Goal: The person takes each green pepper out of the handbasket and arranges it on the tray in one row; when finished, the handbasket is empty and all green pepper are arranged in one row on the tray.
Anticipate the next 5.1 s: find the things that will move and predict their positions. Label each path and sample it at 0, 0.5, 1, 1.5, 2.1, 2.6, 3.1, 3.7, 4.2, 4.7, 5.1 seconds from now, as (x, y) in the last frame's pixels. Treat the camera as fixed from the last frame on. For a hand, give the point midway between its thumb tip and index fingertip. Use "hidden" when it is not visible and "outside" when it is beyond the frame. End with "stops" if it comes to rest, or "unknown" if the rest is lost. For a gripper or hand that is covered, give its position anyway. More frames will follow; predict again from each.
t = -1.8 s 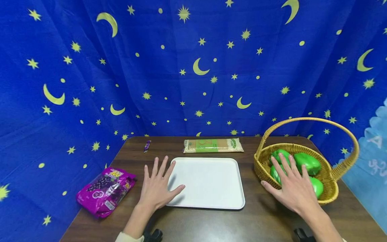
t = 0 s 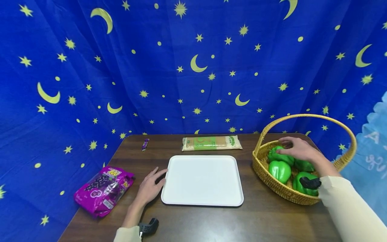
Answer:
green bell pepper: (281, 155) (280, 154) (279, 154) (278, 154) (277, 151) (277, 151) (277, 150) (276, 151) (276, 150) (276, 147) (279, 148)

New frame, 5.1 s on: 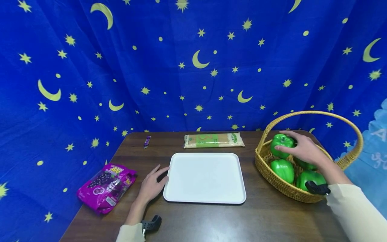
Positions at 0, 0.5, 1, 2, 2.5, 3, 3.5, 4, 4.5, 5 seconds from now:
green bell pepper: (282, 146) (283, 146) (268, 156) (215, 156) (204, 154) (191, 151) (181, 151) (178, 151) stops
right hand: (278, 139) (279, 140) (263, 151) (210, 156) (202, 154) (192, 150) (183, 149) (180, 149) (178, 149) (184, 145)

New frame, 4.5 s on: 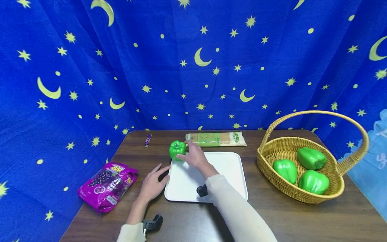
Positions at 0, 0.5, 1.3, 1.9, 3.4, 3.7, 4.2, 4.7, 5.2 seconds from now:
green bell pepper: (285, 171) (285, 171) (285, 171) (285, 171) (285, 171) (285, 171) (285, 169) (279, 159) (278, 159)
right hand: (179, 148) (186, 144) (209, 143) (233, 147) (277, 148) (276, 154) (277, 162) (273, 150) (275, 147)

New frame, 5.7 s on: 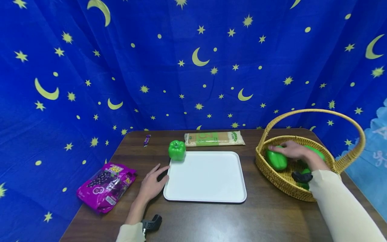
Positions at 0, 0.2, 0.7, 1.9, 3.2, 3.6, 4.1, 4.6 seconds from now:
green bell pepper: (277, 158) (278, 157) (279, 153) (282, 155) (281, 155) (282, 153) (279, 150) (276, 151)

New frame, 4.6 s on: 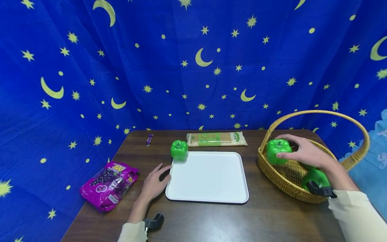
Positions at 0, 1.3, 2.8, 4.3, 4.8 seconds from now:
green bell pepper: (279, 152) (242, 153) (214, 150) (194, 149) (194, 150)
right hand: (276, 147) (239, 151) (214, 149) (196, 147) (196, 145)

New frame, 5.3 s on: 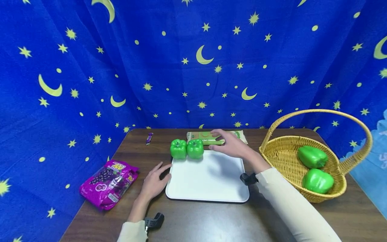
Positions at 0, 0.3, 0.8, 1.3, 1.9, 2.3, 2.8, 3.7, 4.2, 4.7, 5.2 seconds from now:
green bell pepper: (313, 157) (313, 157) (313, 157) (313, 157) (311, 157) (309, 157) (295, 157) (294, 157) (293, 157) (289, 153) (290, 153)
right hand: (209, 140) (224, 141) (255, 145) (286, 143) (302, 143) (301, 149) (297, 143) (289, 151) (286, 154) (286, 146) (286, 147)

